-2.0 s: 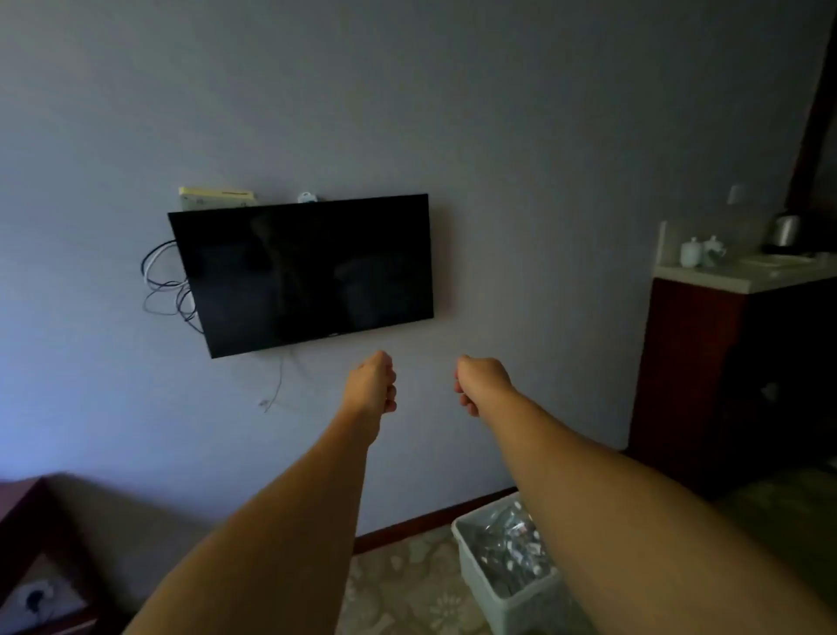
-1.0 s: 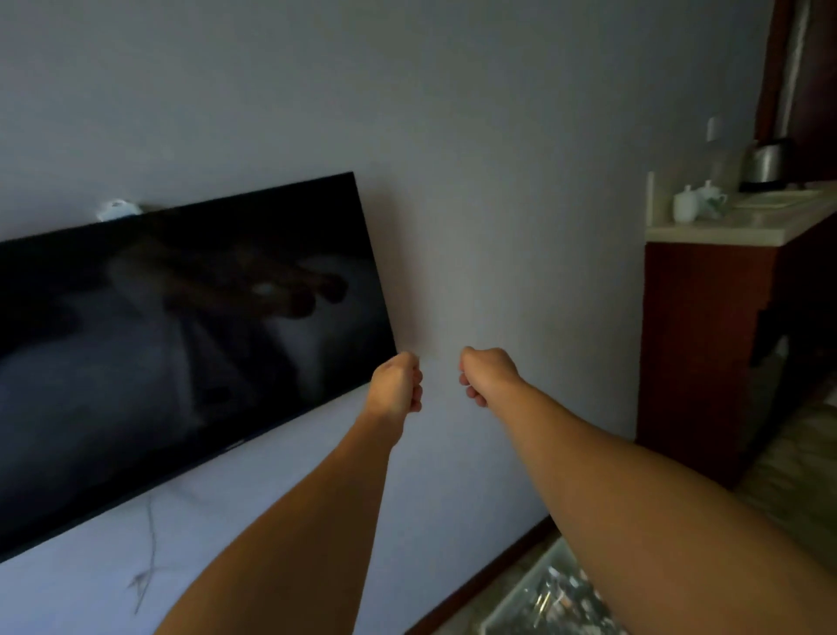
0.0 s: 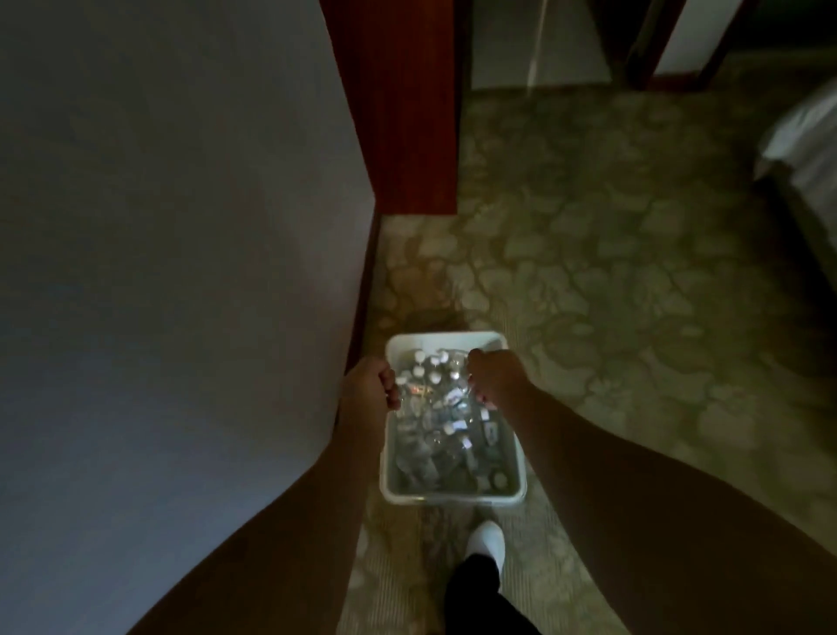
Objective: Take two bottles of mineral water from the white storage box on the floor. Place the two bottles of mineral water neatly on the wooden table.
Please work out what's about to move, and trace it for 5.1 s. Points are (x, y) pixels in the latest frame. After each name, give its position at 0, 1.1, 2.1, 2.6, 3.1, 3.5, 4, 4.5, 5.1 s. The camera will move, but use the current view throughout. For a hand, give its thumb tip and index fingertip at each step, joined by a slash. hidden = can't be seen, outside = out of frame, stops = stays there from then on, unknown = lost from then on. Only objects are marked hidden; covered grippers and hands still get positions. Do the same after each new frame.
clear water bottle with white cap: hidden hidden (494, 291) outside hidden hidden hidden hidden hidden
clear water bottle with white cap: hidden hidden (547, 305) outside hidden hidden hidden hidden hidden
left hand: (384, 372)/(383, 383) (429, 466)/(424, 440) (515, 287)/(511, 275) outside unknown
right hand: (473, 354)/(470, 371) (428, 465)/(432, 470) (564, 286)/(522, 294) outside unknown

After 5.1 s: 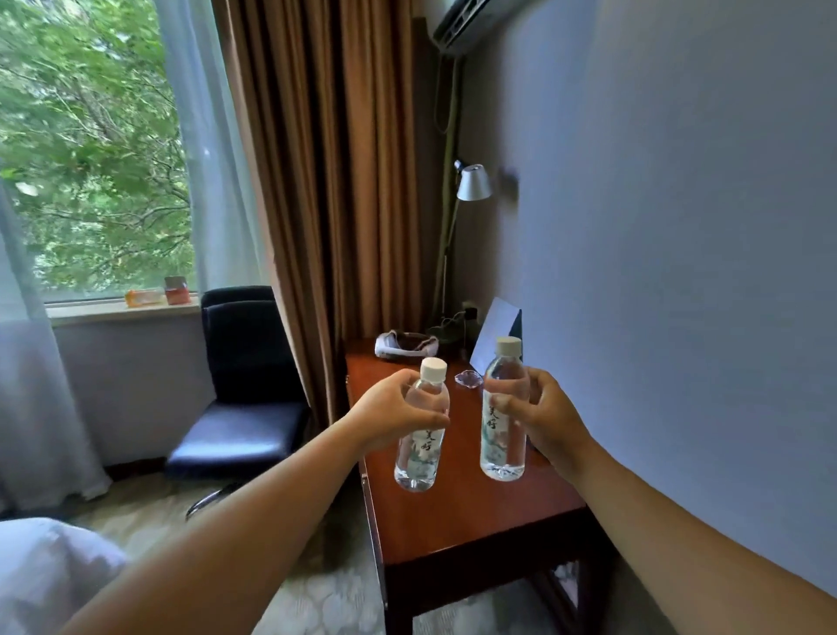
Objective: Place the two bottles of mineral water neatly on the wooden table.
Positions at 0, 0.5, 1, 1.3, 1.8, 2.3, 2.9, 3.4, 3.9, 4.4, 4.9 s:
clear water bottle with white cap: (422, 428) (435, 394) (438, 383) (431, 390) (443, 377) (438, 370) (430, 367) (429, 366) (431, 372) (428, 370) hidden
clear water bottle with white cap: (505, 411) (475, 393) (473, 394) (452, 401) (450, 385) (443, 376) (432, 371) (435, 374) (434, 374) (435, 380) hidden
left hand: (451, 423)/(434, 384) (446, 393)/(444, 375) (442, 383)/(446, 374) (434, 388)/(443, 383) (438, 382)/(454, 373) (443, 367)/(452, 366) (437, 368)/(442, 361) (435, 367)/(440, 360) (432, 370)/(447, 370) (427, 367)/(458, 365) (470, 361)/(456, 370)
right hand: (489, 395)/(505, 372) (462, 387)/(475, 372) (461, 395)/(477, 386) (444, 400)/(464, 394) (443, 390)/(458, 379) (447, 374)/(456, 370) (436, 370)/(441, 365) (437, 373)/(444, 368) (437, 376)/(444, 368) (438, 377)/(456, 373) (457, 398)/(446, 395)

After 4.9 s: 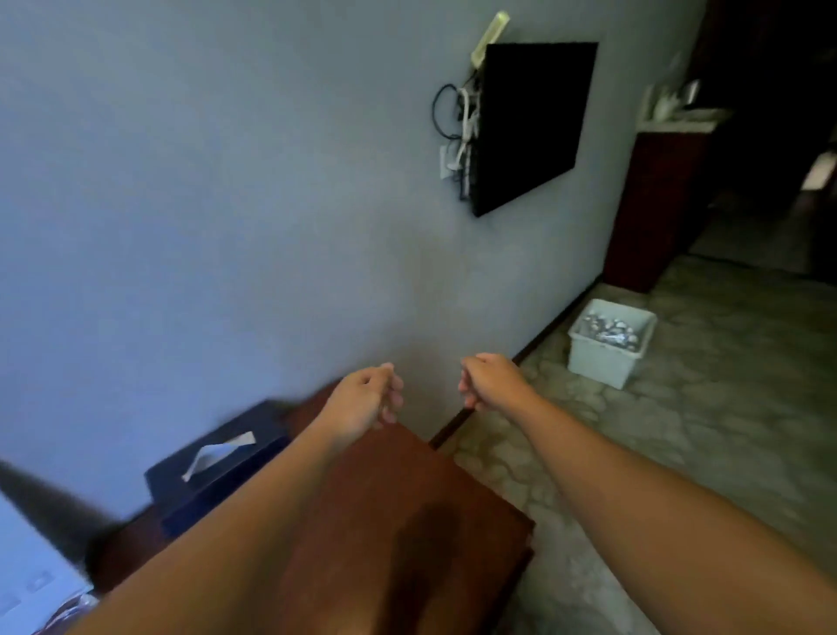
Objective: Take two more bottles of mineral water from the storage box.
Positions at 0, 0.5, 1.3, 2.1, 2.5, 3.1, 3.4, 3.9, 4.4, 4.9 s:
clear water bottle with white cap: hidden hidden hidden hidden hidden hidden hidden (642, 318) (665, 221) (658, 133)
clear water bottle with white cap: hidden hidden hidden hidden hidden hidden hidden (658, 318) (684, 218) (673, 131)
left hand: (387, 365)/(399, 389) (683, 284)/(705, 312) (653, 222)/(659, 235) (666, 218)/(670, 222) (641, 257)/(644, 262) (621, 330)/(609, 336) (619, 333)/(601, 329) (646, 315)/(643, 317) (674, 217)/(672, 223) (668, 125)/(659, 126)
right hand: (465, 366)/(462, 382) (802, 315)/(789, 328) (719, 233)/(714, 239) (695, 227)/(692, 226) (663, 269)/(660, 265) (638, 328)/(633, 332) (631, 331)/(629, 340) (656, 309)/(651, 321) (690, 210)/(676, 220) (679, 119)/(668, 128)

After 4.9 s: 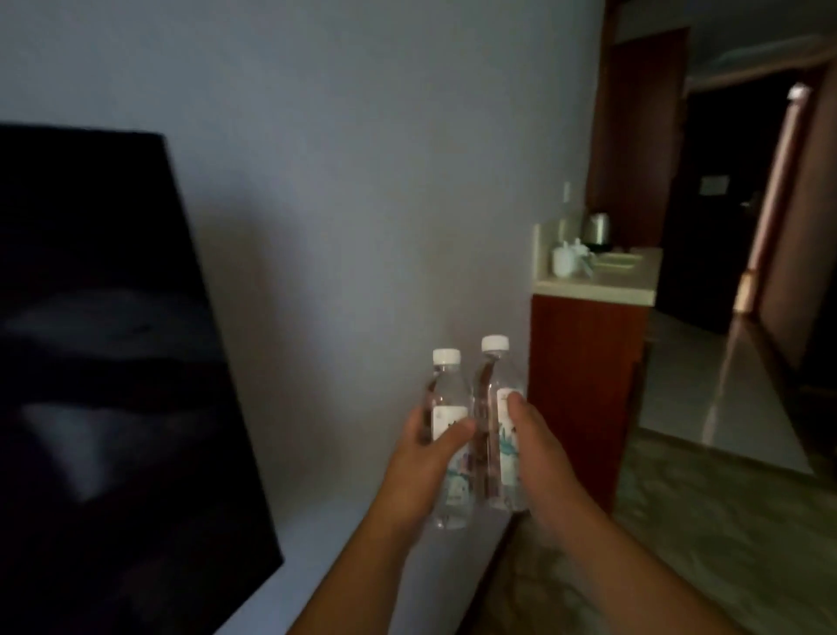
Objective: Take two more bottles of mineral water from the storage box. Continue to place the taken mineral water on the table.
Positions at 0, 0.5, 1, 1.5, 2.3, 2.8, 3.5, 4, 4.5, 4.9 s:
clear water bottle with white cap: (450, 439) outside hidden hidden hidden hidden hidden hidden hidden hidden
clear water bottle with white cap: (500, 424) (194, 441) hidden hidden hidden hidden hidden hidden hidden hidden
left hand: (475, 423)/(455, 397) outside/(27, 432) unknown
right hand: (508, 392)/(486, 401) (205, 372)/(161, 400) unknown

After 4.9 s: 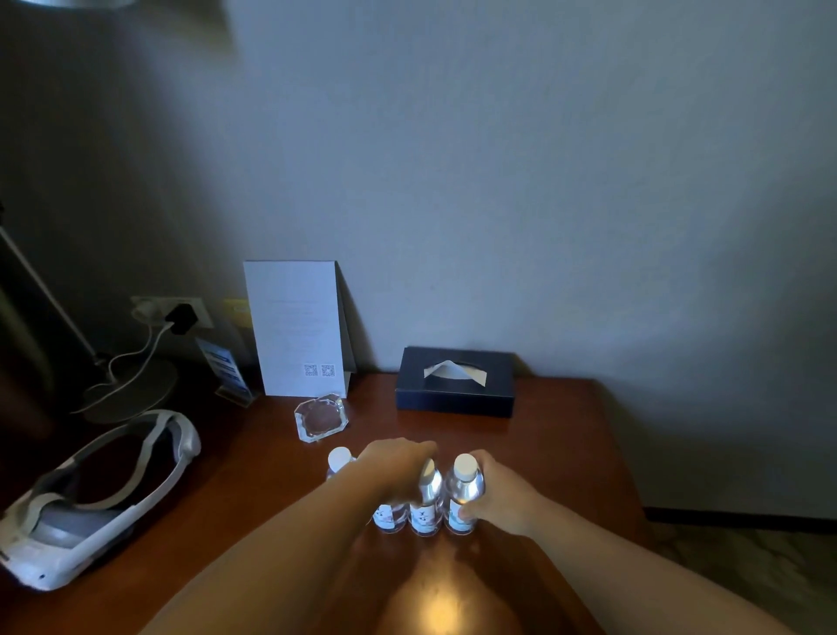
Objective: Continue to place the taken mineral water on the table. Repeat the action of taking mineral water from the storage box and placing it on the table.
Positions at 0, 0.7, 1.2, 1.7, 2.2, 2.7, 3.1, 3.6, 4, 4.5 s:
left hand: (421, 502)/(429, 459) (429, 509)/(431, 456) (693, 399)/(698, 434) outside outside outside outside outside outside outside
right hand: (461, 514)/(461, 465) (460, 527)/(464, 462) (684, 460)/(690, 451) outside outside outside outside outside outside outside

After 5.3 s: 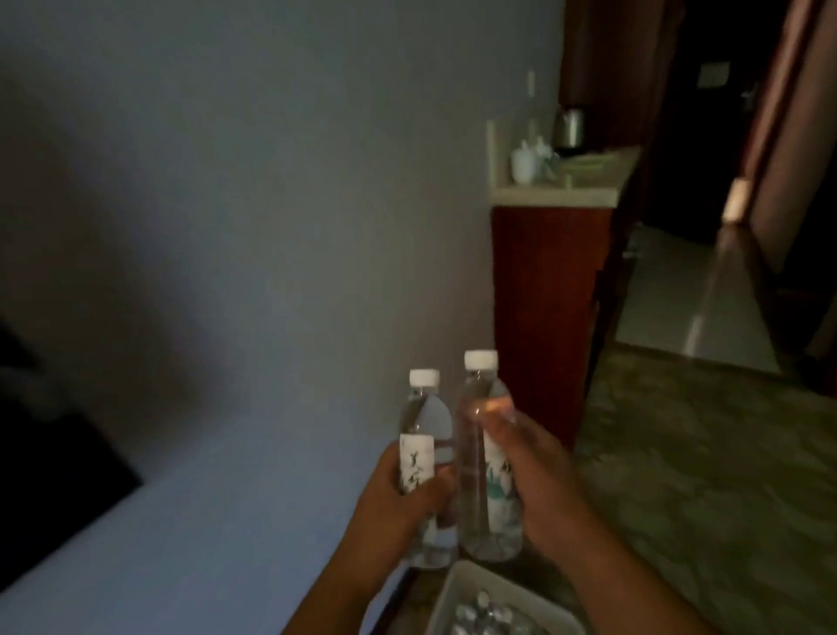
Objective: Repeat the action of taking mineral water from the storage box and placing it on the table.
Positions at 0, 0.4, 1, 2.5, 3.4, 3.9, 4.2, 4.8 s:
clear water bottle with white cap: (426, 469) outside hidden hidden hidden hidden hidden hidden
clear water bottle with white cap: (487, 457) (65, 379) hidden hidden hidden hidden hidden hidden
left hand: (452, 484)/(437, 449) outside unknown
right hand: (476, 425)/(464, 416) outside/(15, 307) unknown

